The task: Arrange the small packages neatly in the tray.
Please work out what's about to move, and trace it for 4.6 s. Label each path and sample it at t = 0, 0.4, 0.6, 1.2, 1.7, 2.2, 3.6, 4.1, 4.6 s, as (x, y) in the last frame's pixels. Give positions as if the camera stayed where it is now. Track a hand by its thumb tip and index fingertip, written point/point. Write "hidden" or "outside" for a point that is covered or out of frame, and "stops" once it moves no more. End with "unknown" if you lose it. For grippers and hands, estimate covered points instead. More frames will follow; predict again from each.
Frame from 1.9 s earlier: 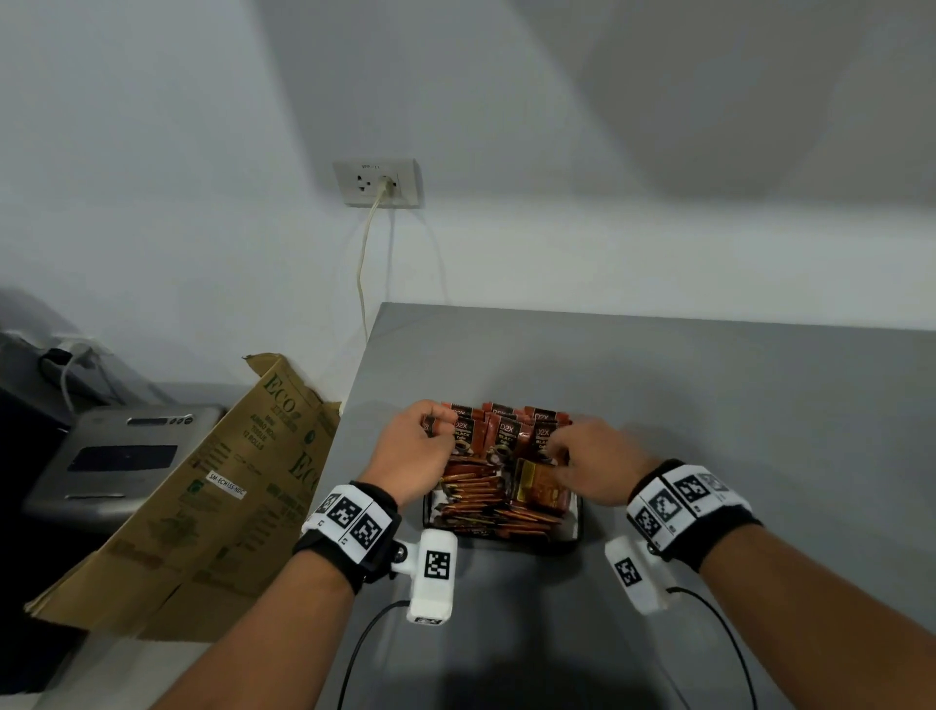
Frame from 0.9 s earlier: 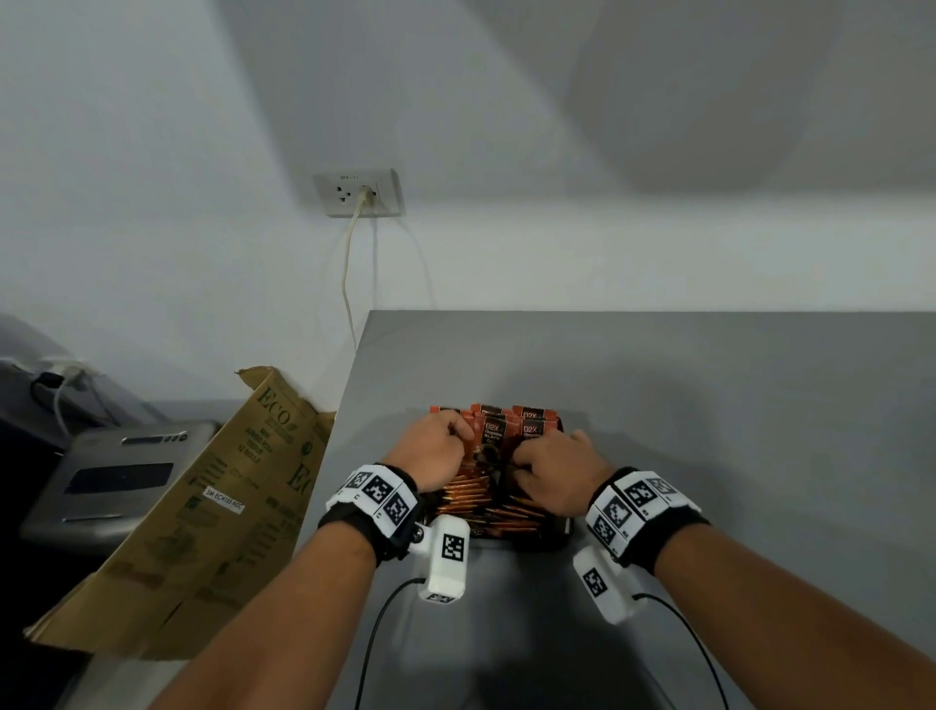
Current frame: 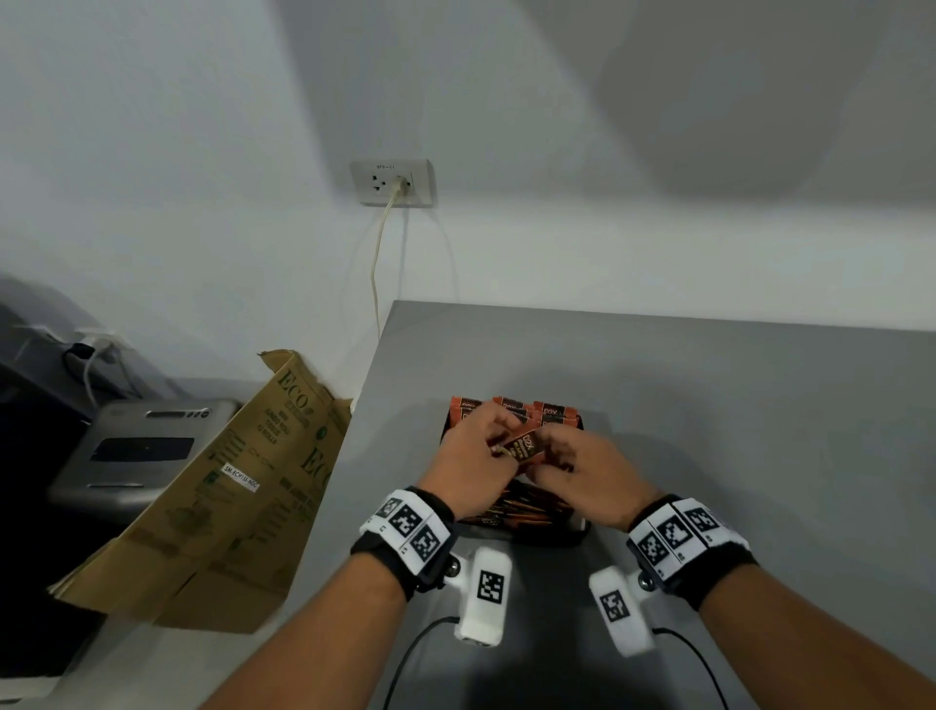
orange-black coffee sachet: (522, 445) (558, 435) (553, 436) hidden hidden hidden hidden hidden hidden
bunch of orange-black coffee sachets: hidden hidden hidden (480, 462) (459, 462) (455, 461) (458, 459) (469, 430) (491, 436)
left hand: (518, 458)/(525, 432) (484, 446)/(494, 421) (478, 454)/(491, 432) (454, 464)/(470, 435) (459, 479)/(445, 428) (462, 475)/(443, 429) (465, 482)/(452, 482) (491, 428)/(477, 406) (512, 431)/(517, 409)
right hand: (527, 471)/(517, 457) (575, 432)/(570, 436) (568, 440)/(563, 435) (514, 462)/(509, 445) (475, 452)/(476, 448) (468, 468)/(469, 445) (473, 454)/(472, 456) (478, 428)/(473, 424) (491, 474)/(465, 397)

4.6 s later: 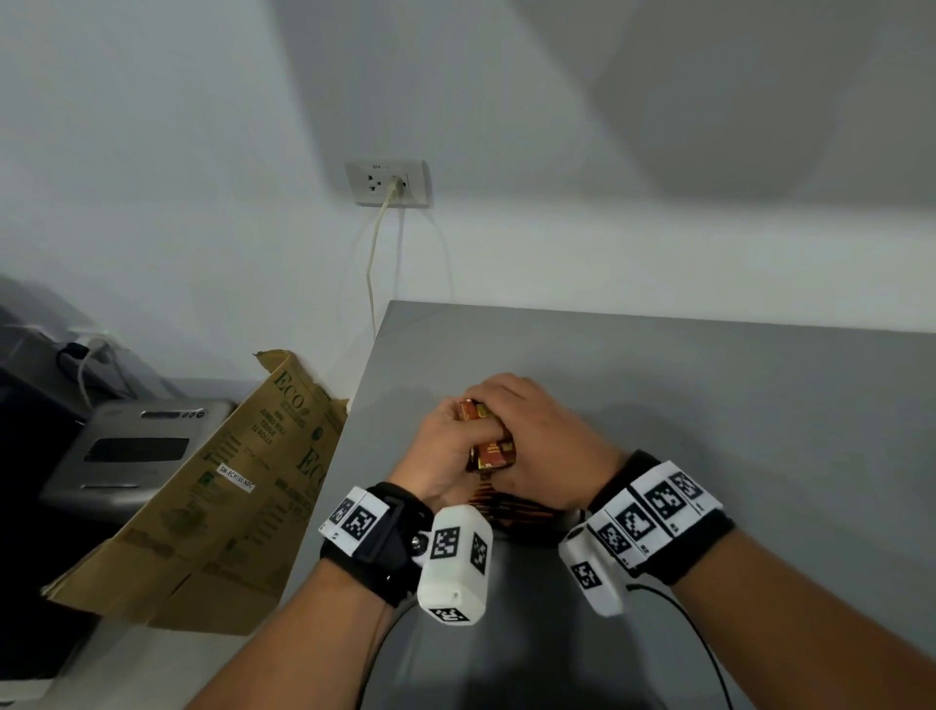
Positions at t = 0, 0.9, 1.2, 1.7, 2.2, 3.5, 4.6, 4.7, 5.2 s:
bunch of orange-black coffee sachets: (486, 436) (496, 432) (483, 418) (488, 414) (478, 418) (494, 432) stops
stack of orange-black coffee sachets: hidden (546, 395) (531, 420) (555, 419) (548, 414) (548, 415) (554, 418) (557, 419) (563, 414)
left hand: (507, 431)/(511, 409) (521, 412)/(519, 388) (521, 413)/(514, 385) (522, 422)/(514, 398) (494, 407)/(501, 382) (503, 383)/(523, 400) (500, 394)/(523, 397) (516, 422)/(520, 403) (500, 426)/(507, 396)
right hand: (485, 474)/(459, 397) (530, 419)/(540, 402) (543, 448)/(527, 430) (545, 420)/(539, 396) (542, 418)/(539, 394) (544, 412)/(537, 395) (547, 411)/(538, 394) (553, 411)/(539, 395) (567, 403)/(573, 390)

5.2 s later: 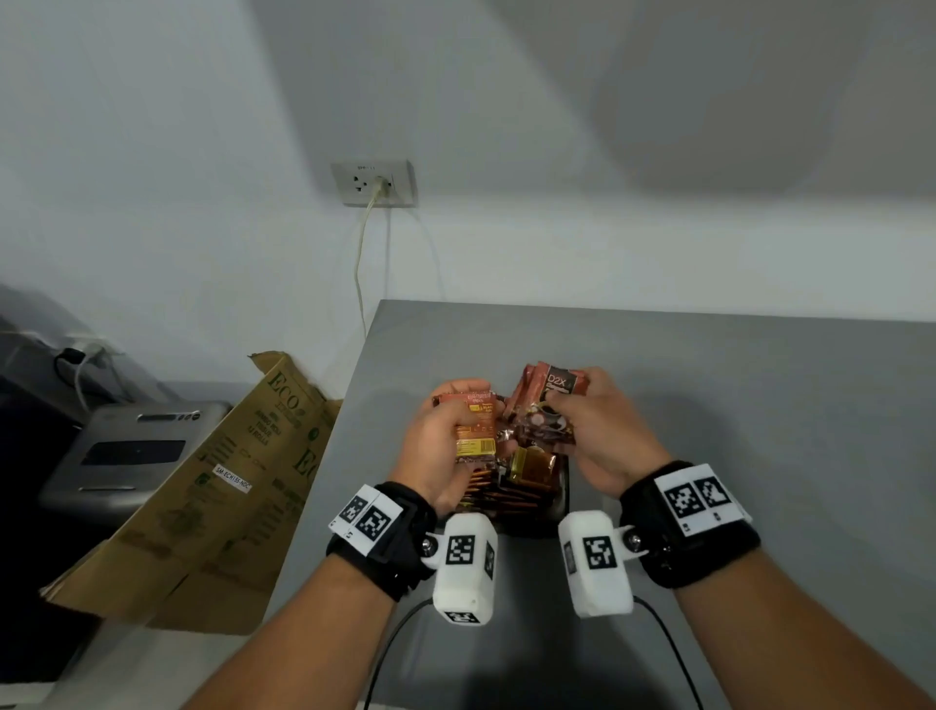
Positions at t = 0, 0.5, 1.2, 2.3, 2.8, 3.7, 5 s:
bunch of orange-black coffee sachets: (472, 425) (475, 428) (471, 414) (459, 411) (483, 409) (494, 425) (418, 454)
left hand: (481, 418)/(488, 389) (475, 388)/(498, 390) (506, 432)/(494, 394) (496, 425)/(473, 384) (479, 401)/(479, 390) (517, 427)/(526, 392) (436, 458)/(437, 431)
right hand: (547, 395)/(553, 381) (530, 410)/(519, 391) (534, 412)/(517, 395) (551, 399)/(527, 382) (556, 413)/(550, 382) (494, 468)/(474, 375) (494, 464)/(514, 477)

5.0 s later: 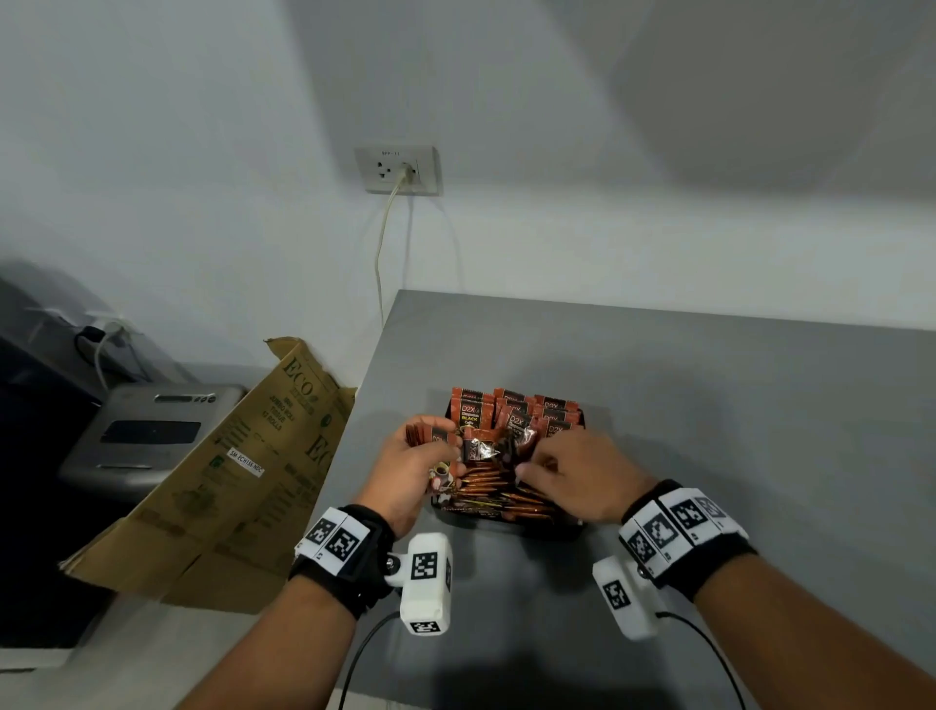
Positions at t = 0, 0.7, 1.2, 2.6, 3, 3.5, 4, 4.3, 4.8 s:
bunch of orange-black coffee sachets: (436, 451) (422, 448) (413, 454) (413, 458) (428, 434) (474, 429) (456, 424) stops
left hand: (454, 456)/(456, 429) (437, 452)/(438, 425) (432, 460)/(434, 432) (433, 468)/(434, 437) (455, 448)/(453, 416) (494, 446)/(489, 398) (467, 437)/(479, 405) (472, 442)/(486, 410) (466, 446)/(480, 413)
right hand: (514, 465)/(534, 479) (487, 456)/(495, 430) (459, 470)/(485, 428) (457, 516)/(463, 471) (462, 513)/(463, 454) (508, 435)/(498, 402) (575, 423)/(556, 420) (568, 440)/(552, 437) (554, 457)/(547, 462)

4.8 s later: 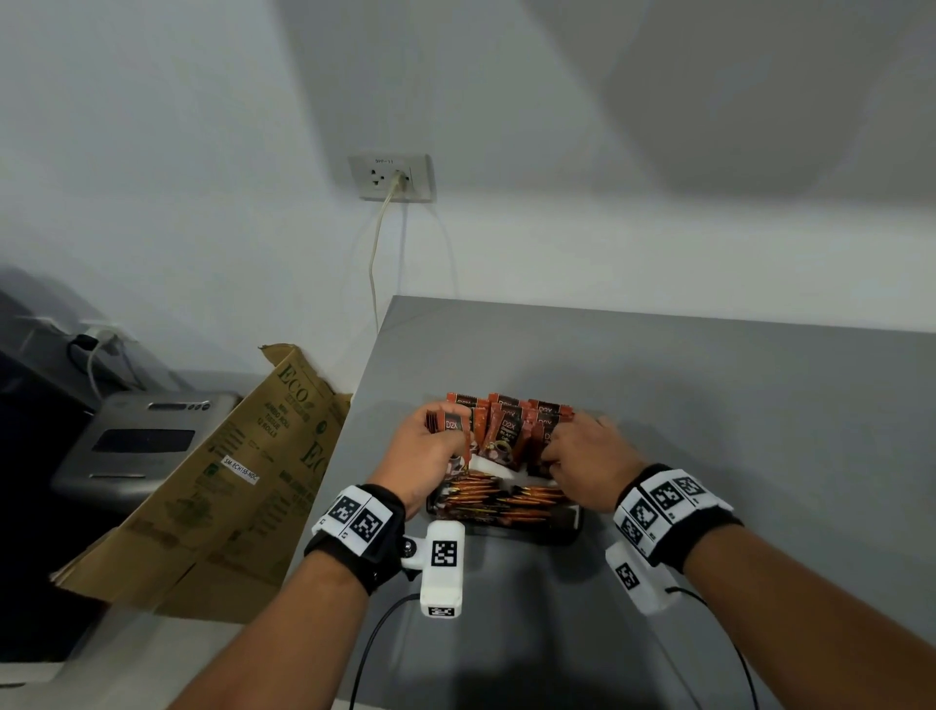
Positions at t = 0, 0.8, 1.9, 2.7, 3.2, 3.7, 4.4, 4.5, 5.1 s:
bunch of orange-black coffee sachets: (450, 433) (470, 428) (426, 438) (435, 443) (399, 421) (396, 442) (392, 431) (396, 433) (425, 431)
left hand: (461, 451)/(475, 418) (494, 451)/(484, 413) (446, 443)/(447, 419) (453, 459)/(456, 421) (426, 425)/(418, 402) (412, 455)/(419, 427) (410, 439)/(411, 418) (408, 446)/(413, 421) (450, 450)/(435, 413)
right hand: (549, 462)/(542, 467) (493, 423)/(484, 406) (485, 467)/(512, 489) (507, 470)/(553, 492) (495, 409)/(486, 407) (490, 427)/(474, 426) (493, 420)/(484, 418) (489, 426)/(481, 423) (470, 418)/(461, 414)

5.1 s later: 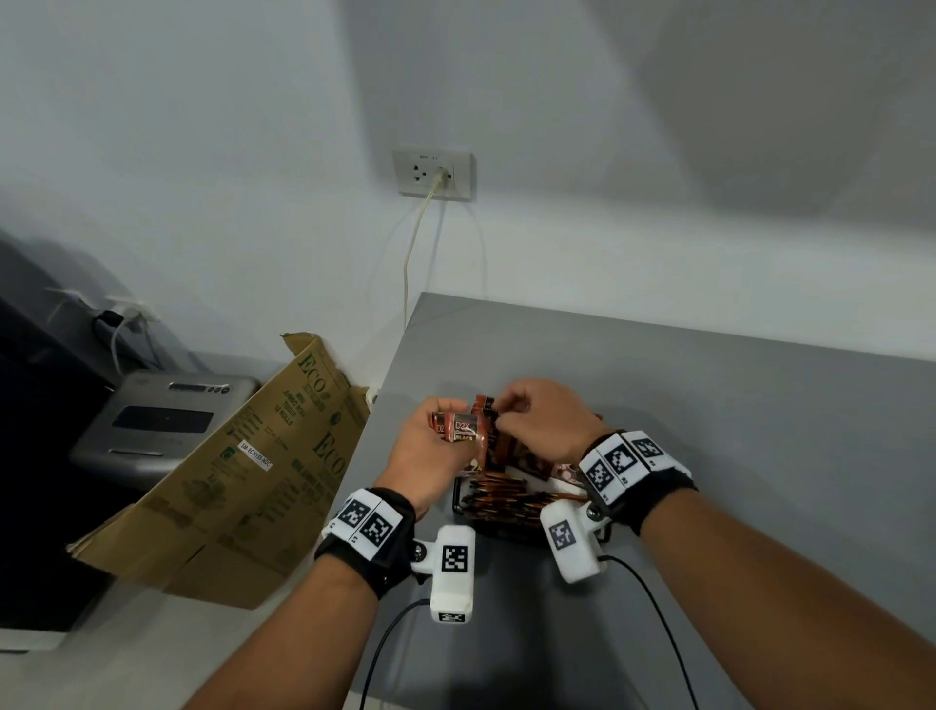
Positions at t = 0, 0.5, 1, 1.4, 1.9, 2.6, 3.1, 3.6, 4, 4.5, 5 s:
bunch of orange-black coffee sachets: (456, 430) (449, 427) (465, 438) (486, 421) (491, 435) (502, 438) (495, 442) (495, 442) (495, 442) hidden hidden
orange sachets with yellow labels: hidden hidden hidden hidden hidden hidden hidden (499, 480) (504, 474) (501, 446) (517, 441)
orange sachets with yellow labels: hidden hidden hidden hidden hidden hidden hidden (558, 494) (566, 486) (583, 456) (543, 422)
left hand: (481, 451)/(467, 413) (460, 443)/(471, 417) (482, 456)/(481, 428) (513, 435)/(513, 414) (503, 449)/(515, 428) (501, 437)/(504, 420) (475, 486)/(486, 448) (483, 478)/(495, 450) (474, 467)/(498, 485) (483, 458)/(490, 455) (529, 445)/(563, 417)
right hand: (503, 420)/(493, 415) (567, 445)/(557, 439) (563, 433)/(557, 431) (589, 417)/(583, 413) (603, 454)/(592, 452) (597, 453)/(591, 443) (581, 457)/(579, 439) (574, 485)/(560, 483) (574, 486)/(559, 475) (593, 457)/(597, 446) (547, 428)/(555, 398)

